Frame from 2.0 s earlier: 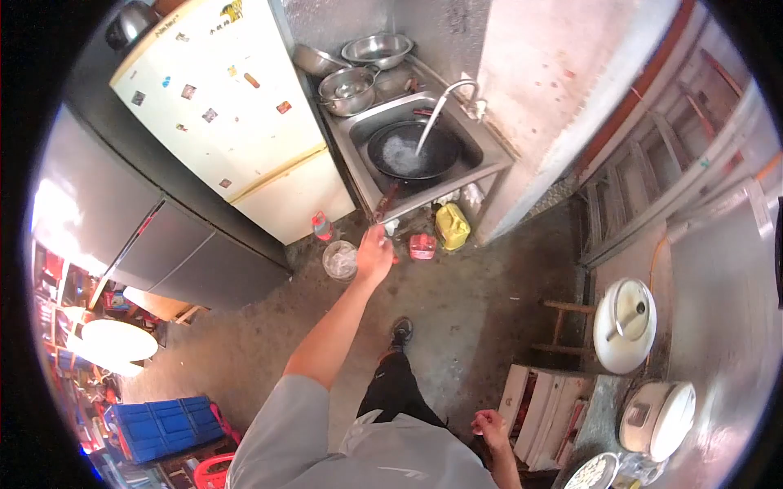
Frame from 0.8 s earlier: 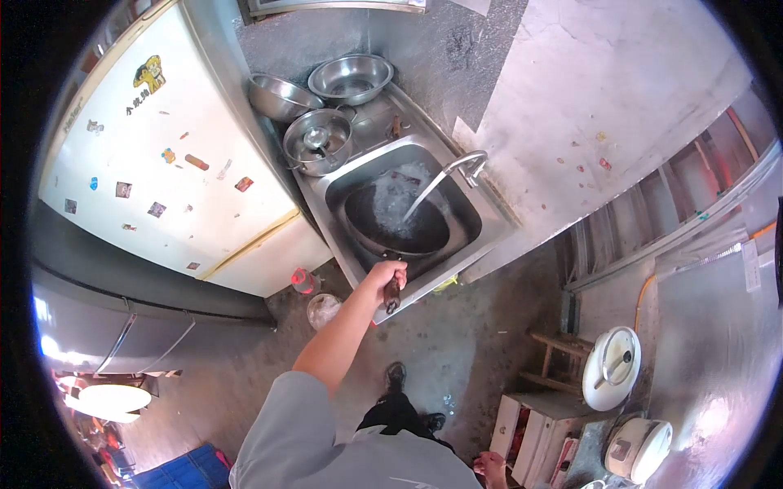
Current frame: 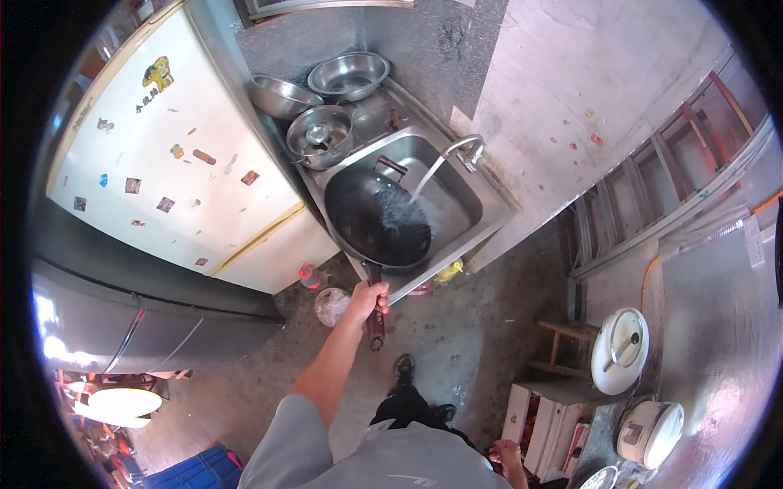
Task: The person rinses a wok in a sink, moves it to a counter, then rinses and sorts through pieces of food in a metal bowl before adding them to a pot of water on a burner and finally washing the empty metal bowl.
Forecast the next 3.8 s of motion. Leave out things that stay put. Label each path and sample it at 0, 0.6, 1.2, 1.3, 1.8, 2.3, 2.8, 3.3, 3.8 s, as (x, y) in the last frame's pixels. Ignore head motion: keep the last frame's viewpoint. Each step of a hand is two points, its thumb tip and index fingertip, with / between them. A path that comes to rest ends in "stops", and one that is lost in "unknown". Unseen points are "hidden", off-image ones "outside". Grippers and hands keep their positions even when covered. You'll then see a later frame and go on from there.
black wok with long handle: (378, 218) (364, 238) (365, 246) (367, 251) (374, 280) (385, 294) (428, 316) (535, 429) outside
left hand: (387, 286)/(384, 292) (382, 301)/(380, 311) (373, 309)/(368, 318) (376, 325)/(369, 334) (388, 378)/(381, 380) (389, 401)/(383, 401) (382, 416)/(375, 414) (426, 452)/(422, 447) outside
right hand: (498, 442)/(494, 444) (498, 421)/(494, 424) (491, 416)/(488, 417) (492, 412)/(489, 413) (491, 338)/(489, 340) (409, 218)/(419, 196) (485, 252)/(491, 244) (597, 421)/(601, 418) outside

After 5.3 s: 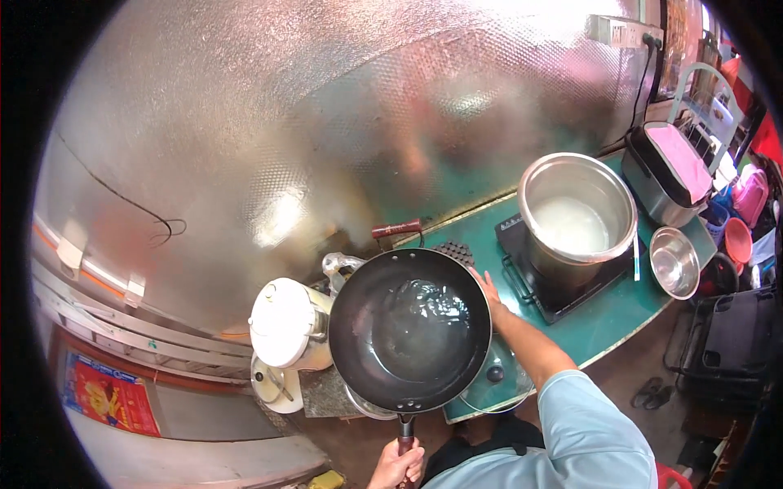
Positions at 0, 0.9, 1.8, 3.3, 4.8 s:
black wok with long handle: (410, 330) (433, 298) (429, 291) (429, 291) hidden
metal bowl of white food pieces: (373, 403) (373, 403) (374, 382) outside outside
left hand: (424, 450)/(415, 450) (459, 392)/(450, 399) (397, 398)/(406, 391) outside outside
right hand: (463, 302)/(456, 278) (542, 379)/(539, 366) (531, 379)/(526, 371) outside outside

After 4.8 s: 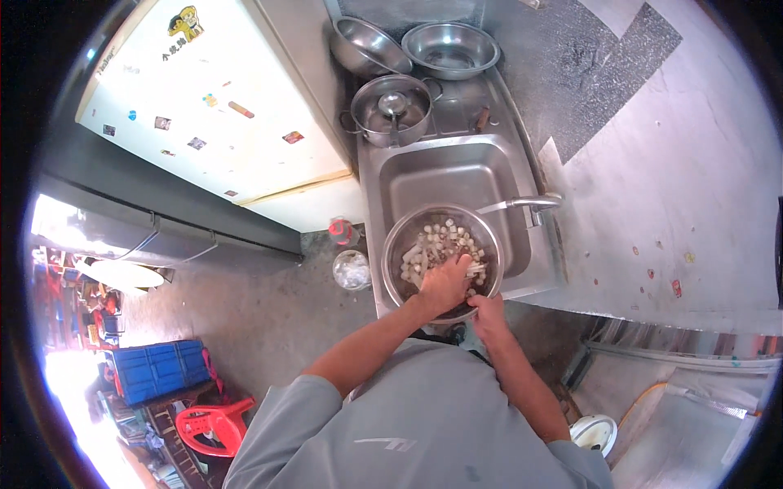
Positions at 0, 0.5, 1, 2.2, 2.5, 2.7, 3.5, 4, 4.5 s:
left hand: (466, 284)/(465, 263) (445, 277)/(436, 237) (452, 281)/(460, 256) (448, 266)/(453, 234) (473, 283)/(474, 259) (463, 281)/(461, 269) (446, 273)/(434, 238) (463, 286)/(469, 269) (455, 274)/(438, 237)

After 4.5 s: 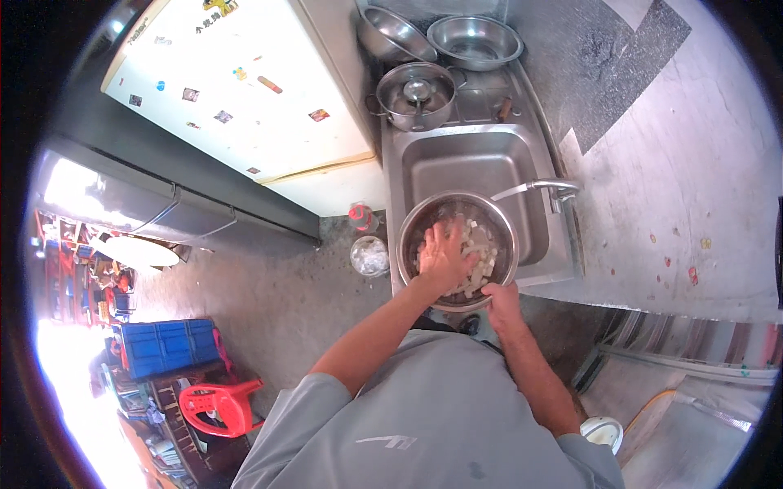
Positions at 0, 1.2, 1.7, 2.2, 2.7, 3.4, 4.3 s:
left hand: (474, 256)/(459, 218) (472, 251)/(467, 235) (462, 283)/(462, 241) (460, 251)/(454, 221) (467, 279)/(467, 253) (466, 258)/(470, 240) (474, 252)/(475, 242)

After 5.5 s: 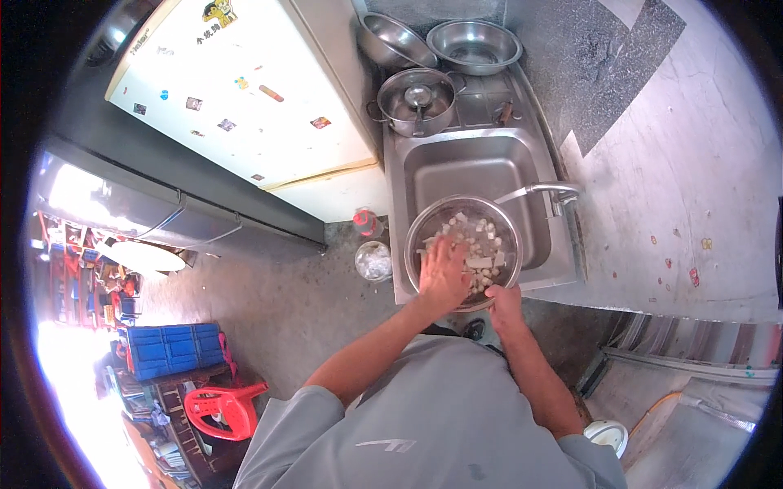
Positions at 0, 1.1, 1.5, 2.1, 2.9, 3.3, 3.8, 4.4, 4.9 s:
left hand: (469, 274)/(468, 247) (472, 289)/(485, 275) (459, 275)/(446, 238) (467, 261)/(468, 234) (459, 273)/(442, 239) (474, 256)/(465, 233) (470, 262)/(455, 222) (468, 272)/(461, 243) (470, 256)/(462, 234)

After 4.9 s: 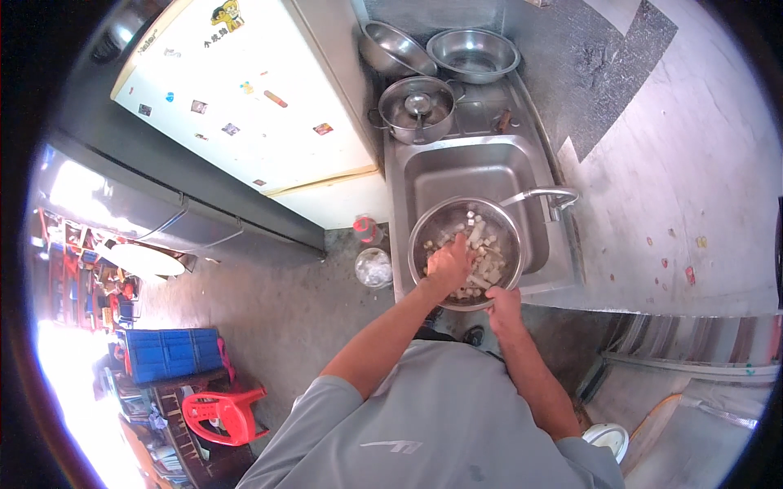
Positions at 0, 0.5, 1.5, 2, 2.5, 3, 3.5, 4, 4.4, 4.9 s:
metal bowl of white food pieces: (465, 253) (468, 255) (481, 274) (484, 281) stops
left hand: (471, 261)/(462, 239) (473, 257)/(474, 226) (459, 266)/(463, 241) (464, 271)/(473, 246) (475, 268)/(483, 245) (479, 264)/(486, 242) stops
right hand: (488, 292)/(494, 273) (490, 294)/(495, 273) (502, 311)/(507, 291) (506, 317)/(509, 300) (507, 316)/(510, 297) (508, 312)/(511, 296) stops

